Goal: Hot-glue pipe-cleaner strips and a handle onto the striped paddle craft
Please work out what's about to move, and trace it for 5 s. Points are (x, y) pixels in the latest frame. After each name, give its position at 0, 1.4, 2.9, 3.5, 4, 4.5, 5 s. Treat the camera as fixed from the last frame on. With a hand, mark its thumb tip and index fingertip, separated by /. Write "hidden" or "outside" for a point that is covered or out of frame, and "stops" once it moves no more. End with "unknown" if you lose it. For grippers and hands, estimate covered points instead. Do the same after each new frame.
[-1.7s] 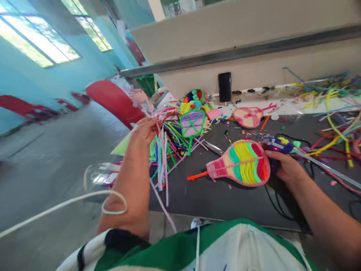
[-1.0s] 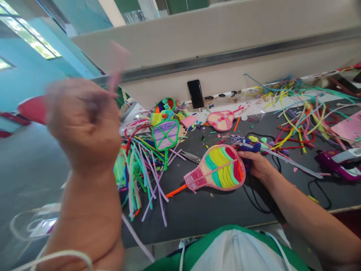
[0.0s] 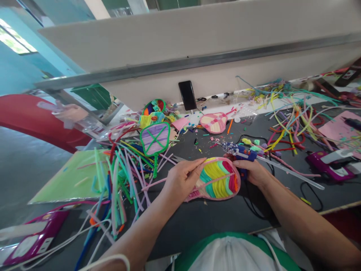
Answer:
striped pipe-cleaner paddle with orange handle: (214, 179) (218, 186) (215, 194) stops
blue hot glue gun: (241, 153) (245, 158) (274, 217) (267, 216) (270, 216) (266, 215) (280, 211)
pink pipe cleaner: (176, 174) (182, 192) (171, 206) stops
left hand: (202, 167)/(206, 160) (207, 178)/(211, 168) (205, 194)/(209, 185) stops
right hand: (233, 163)/(227, 156) (234, 168)/(227, 162) (257, 218)/(248, 192) (245, 219)/(248, 197) (250, 221)/(249, 199) (248, 223)/(248, 199) (260, 219)/(261, 197)

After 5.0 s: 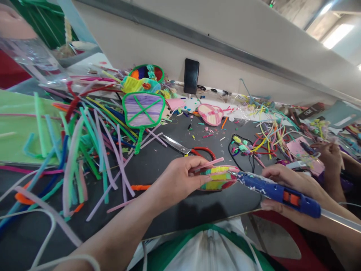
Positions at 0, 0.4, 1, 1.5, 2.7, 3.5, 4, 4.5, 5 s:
striped pipe-cleaner paddle with orange handle: (213, 179) (214, 179) (213, 181) (214, 180) (215, 179) (215, 180) (218, 177) (223, 177) (228, 181)
blue hot glue gun: (280, 193) (282, 192) (274, 194) (282, 190) (283, 190) (280, 188) (259, 157) (256, 162) (257, 165)
pink pipe cleaner: (169, 184) (170, 185) (169, 186) (169, 185) (170, 184) (170, 185) (175, 182) (178, 179) (171, 182)
left hand: (212, 178)/(213, 170) (213, 178)/(213, 170) (212, 179)/(213, 172) (212, 178)/(213, 172) (213, 178)/(213, 171) (212, 177)/(213, 171) (212, 167)/(213, 162) (207, 168)/(207, 166) (218, 176)/(216, 173)
right hand: (261, 200)/(263, 183) (264, 197)/(264, 180) (254, 200)/(254, 182) (263, 197)/(263, 177) (264, 199)/(264, 178) (264, 200)/(264, 179) (248, 160)/(254, 152) (244, 167)/(252, 158) (245, 169)/(253, 159)

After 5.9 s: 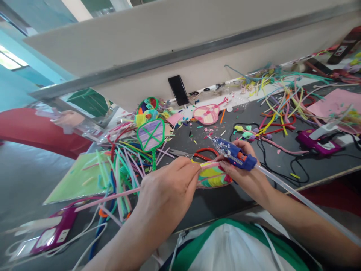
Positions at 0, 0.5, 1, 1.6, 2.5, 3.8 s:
striped pipe-cleaner paddle with orange handle: (209, 177) (209, 178) (206, 179) (205, 179) (201, 180) (201, 179)
blue hot glue gun: (235, 154) (231, 153) (225, 152) stops
pink pipe cleaner: (148, 187) (145, 190) (146, 191) (146, 193) (148, 198) (164, 188)
left hand: (196, 172)/(199, 174) (196, 173)/(200, 173) (194, 177)/(199, 175) (196, 175)/(199, 173) (188, 178)/(196, 177) (187, 178)/(191, 176)
right hand: (221, 164)/(231, 148) (218, 163)/(226, 147) (214, 165)/(222, 146) (214, 166)/(221, 147) (211, 165)/(220, 148) (212, 164)/(220, 148)

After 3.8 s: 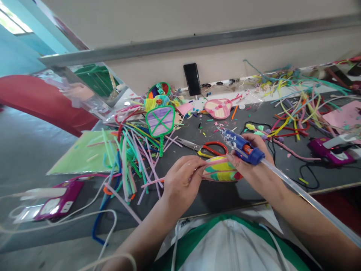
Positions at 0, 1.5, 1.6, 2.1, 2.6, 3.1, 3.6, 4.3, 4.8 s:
striped pipe-cleaner paddle with orange handle: (217, 170) (217, 167) (217, 167) (219, 166) (220, 165) (222, 166) (221, 167) (212, 156) (206, 150)
blue hot glue gun: (243, 147) (242, 143) (242, 142) (247, 138) (245, 136) (242, 134) (236, 135) (254, 105) (218, 109)
pink pipe cleaner: (179, 173) (183, 170) (183, 169) (185, 167) (184, 165) (188, 164) (186, 166) (174, 159) (167, 145)
left hand: (202, 167)/(206, 165) (205, 168)/(210, 161) (206, 168)/(210, 161) (206, 164)/(211, 157) (208, 158)/(214, 152) (211, 155)/(217, 150) (210, 159)/(216, 154) (202, 147)/(205, 142) (195, 137)/(199, 133)
right hand: (230, 156)/(239, 141) (228, 151)/(239, 138) (229, 150)/(239, 137) (233, 144)/(238, 138) (232, 142)/(236, 138) (230, 141)/(238, 136) (226, 144)/(233, 137) (243, 111)/(240, 115) (213, 120)/(211, 116)

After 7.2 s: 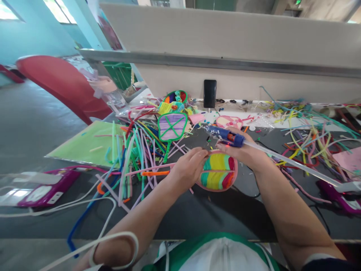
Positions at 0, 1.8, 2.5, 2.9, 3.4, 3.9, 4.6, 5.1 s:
striped pipe-cleaner paddle with orange handle: (213, 171) (238, 187) (239, 196) (233, 188) (234, 187) (232, 201) (223, 197) (222, 195)
blue hot glue gun: hidden (260, 156) (267, 174) (267, 172) (274, 175) (277, 177) (254, 166) (249, 163)
pink pipe cleaner: (171, 165) (186, 162) (199, 176) (203, 162) (203, 159) (191, 200) (178, 209) (161, 186)
left hand: (205, 159)/(212, 155) (239, 175)/(246, 167) (219, 203)/(235, 207) (201, 187)/(212, 177) (207, 179)/(208, 165) (222, 192)/(232, 165) (218, 189)/(232, 183) (216, 186)/(227, 185)

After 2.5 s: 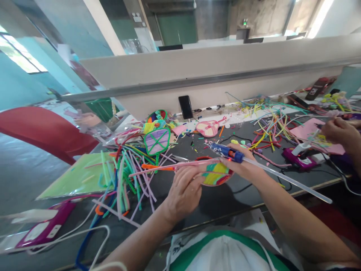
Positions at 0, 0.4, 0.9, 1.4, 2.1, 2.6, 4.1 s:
striped pipe-cleaner paddle with orange handle: (210, 172) (207, 169) (208, 169) (206, 177) (199, 176) (197, 175) (197, 174)
blue hot glue gun: (227, 152) (228, 151) (234, 152) (234, 152) (217, 149) (214, 148) (220, 142)
pink pipe cleaner: (176, 165) (180, 156) (180, 155) (173, 182) (164, 191) (148, 177) (152, 162)
left hand: (197, 182)/(205, 178) (184, 178)/(188, 165) (188, 169)/(187, 160) (196, 172)/(201, 153) (193, 172)/(203, 165) (191, 169)/(197, 166) (187, 171)/(193, 166)
right hand: (222, 160)/(224, 156) (222, 158)/(224, 154) (226, 157)/(228, 153) (224, 161)/(225, 158) (212, 159)/(213, 153) (209, 158)/(208, 151) (211, 148)/(212, 150)

